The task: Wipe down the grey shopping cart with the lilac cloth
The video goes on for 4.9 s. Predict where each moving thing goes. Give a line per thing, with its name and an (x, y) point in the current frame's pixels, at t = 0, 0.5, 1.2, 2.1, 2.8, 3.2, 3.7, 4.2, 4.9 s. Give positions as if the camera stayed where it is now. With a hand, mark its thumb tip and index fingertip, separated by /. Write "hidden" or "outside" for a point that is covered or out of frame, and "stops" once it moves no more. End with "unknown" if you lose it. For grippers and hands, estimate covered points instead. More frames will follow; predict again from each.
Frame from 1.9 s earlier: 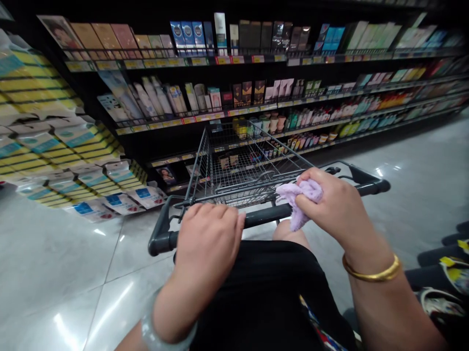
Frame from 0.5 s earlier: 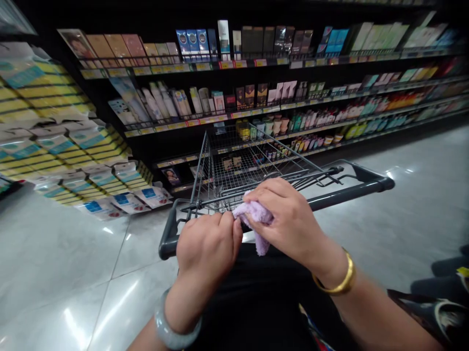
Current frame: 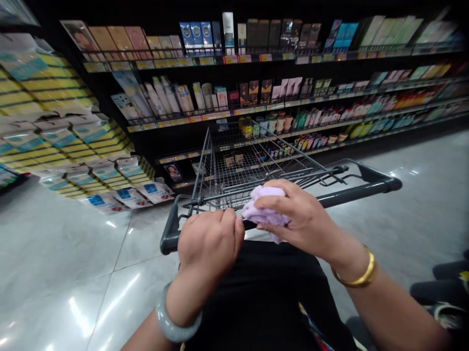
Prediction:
grey wire shopping cart: (251, 174) (250, 176) (249, 175) (250, 174) (244, 182) (243, 183) (243, 183) (242, 183) (240, 181)
lilac cloth: (266, 209) (270, 207) (265, 198) (276, 207) (270, 216) (292, 212) (287, 206) (251, 218) (251, 214)
left hand: (240, 220)/(229, 228) (239, 222)/(230, 227) (238, 224)/(232, 228) (236, 221)/(231, 225) (238, 221)/(231, 227) (236, 220)/(230, 227) (236, 220)/(230, 226) (236, 225)/(235, 222) (182, 226)/(190, 232)
right hand: (261, 224)/(256, 202) (266, 217)/(258, 205) (262, 211)/(252, 205) (272, 217)/(266, 211) (266, 231)/(261, 228) (280, 227)/(279, 223) (281, 216)/(275, 209) (252, 225)/(241, 220) (244, 224)/(234, 218)

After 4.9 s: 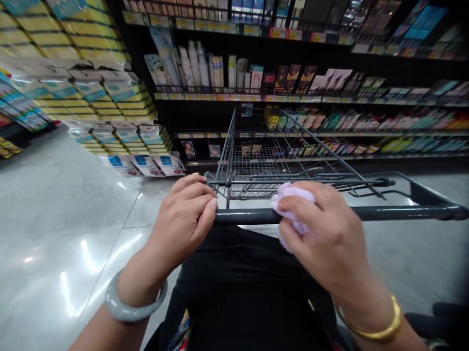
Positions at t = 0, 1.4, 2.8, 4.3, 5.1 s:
grey wire shopping cart: (282, 169) (281, 163) (282, 164) (315, 161) (326, 162)
lilac cloth: (293, 208) (273, 183) (287, 222) (349, 236) (378, 222)
left hand: (213, 204)/(217, 211) (234, 204)/(225, 222) (245, 211)/(238, 228) (291, 239)/(288, 247) (289, 235)/(290, 240)
right hand: (281, 216)/(272, 207) (266, 176)/(260, 174) (290, 237)/(277, 234) (330, 247)/(336, 252) (348, 238)/(357, 234)

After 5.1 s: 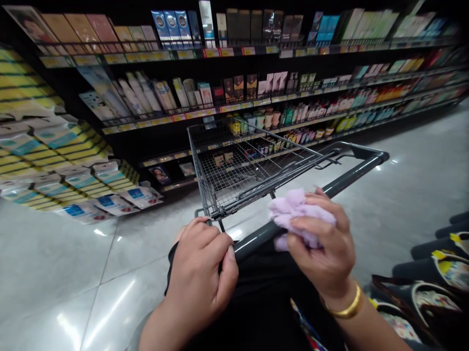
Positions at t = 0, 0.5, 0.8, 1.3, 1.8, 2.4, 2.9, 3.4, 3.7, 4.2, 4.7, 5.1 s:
grey wire shopping cart: (253, 171) (247, 171) (247, 171) (247, 169) (248, 169) (252, 169) (251, 168) (253, 168) (248, 171) (237, 171) (222, 176) (212, 179)
lilac cloth: (299, 215) (291, 214) (295, 227) (294, 223) (275, 260) (244, 268) (252, 241) (280, 223) (297, 216) (280, 197) (276, 192) (266, 189)
left hand: (230, 251)/(234, 256) (239, 250)/(241, 260) (259, 260)/(262, 259) (247, 237)/(256, 241) (241, 224)/(251, 227) (240, 206)/(252, 200) (236, 191)/(244, 199) (256, 194)/(248, 199) (262, 192)/(254, 196) (269, 194)/(260, 196) (267, 196)/(262, 198) (258, 201)/(264, 199)
right hand: (284, 236)/(281, 233) (286, 226)/(283, 222) (291, 235)/(289, 233) (289, 239)/(283, 232) (280, 272)/(267, 273) (248, 273)/(239, 271) (258, 259)/(249, 257) (282, 228)/(276, 225) (298, 222)/(293, 217) (279, 207)/(273, 204) (272, 199)/(270, 197) (264, 196)/(262, 194)

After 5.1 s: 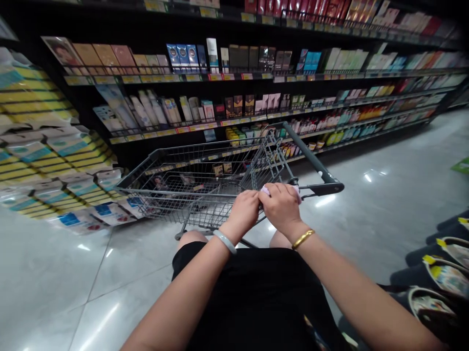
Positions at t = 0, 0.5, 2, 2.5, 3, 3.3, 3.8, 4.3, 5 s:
grey wire shopping cart: (218, 182) (208, 184) (212, 187) (209, 181) (205, 183) (205, 181) (202, 180) (200, 179) (205, 183)
lilac cloth: (267, 191) (262, 190) hidden hidden hidden (250, 198) (241, 193) (239, 193) (245, 195)
left hand: (260, 203)/(264, 201) (243, 204)/(250, 192) (244, 205)/(250, 190) (243, 213)/(250, 198) (223, 206)/(228, 193) (213, 203)/(216, 191) (204, 196)/(199, 204) (206, 195)/(201, 202) (214, 193)/(210, 199)

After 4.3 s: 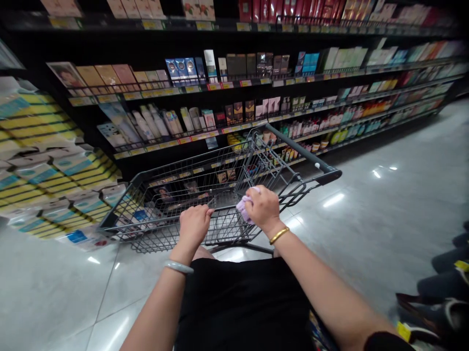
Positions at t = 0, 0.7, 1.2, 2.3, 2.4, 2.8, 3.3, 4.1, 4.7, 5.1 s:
grey wire shopping cart: (205, 193) (211, 197) (212, 193) (213, 194) (214, 195) (214, 193) (218, 195) (221, 194) stops
lilac cloth: (247, 206) (253, 207) (246, 205) (247, 200) (250, 198) (258, 197) (264, 198) (258, 200) (255, 196) (248, 205)
left hand: (213, 209)/(207, 216) (221, 207)/(217, 213) (214, 208)/(206, 218) (222, 205)/(212, 215) (222, 205)/(212, 215) (222, 205)/(211, 216) (231, 199)/(218, 213) (240, 196)/(233, 215) (237, 199)/(233, 214) (237, 199)/(232, 215)
right hand: (249, 200)/(248, 195) (255, 201)/(251, 196) (249, 198)/(247, 192) (248, 194)/(247, 189) (252, 192)/(251, 187) (259, 193)/(257, 186) (257, 188)/(262, 186) (259, 209)/(255, 191) (247, 190)/(253, 186) (242, 197)/(240, 188)

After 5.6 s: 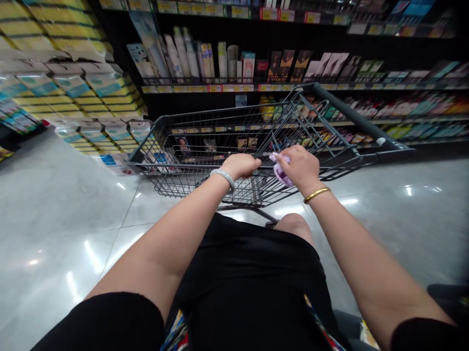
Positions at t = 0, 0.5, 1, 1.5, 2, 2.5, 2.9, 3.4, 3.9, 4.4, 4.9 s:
lilac cloth: (281, 168) (280, 169) (288, 166) (265, 168) (264, 169) (264, 170) (276, 172) (276, 171) (266, 171) (274, 172) (273, 175)
right hand: (275, 156)/(278, 157) (272, 155)/(277, 157) (281, 154)/(285, 154) (266, 163)/(270, 160) (265, 159)/(270, 159) (263, 159)/(268, 160) (266, 158)/(271, 162) (271, 158)/(275, 159) (268, 169)/(271, 165) (268, 164)/(274, 160) (268, 161)/(273, 161)

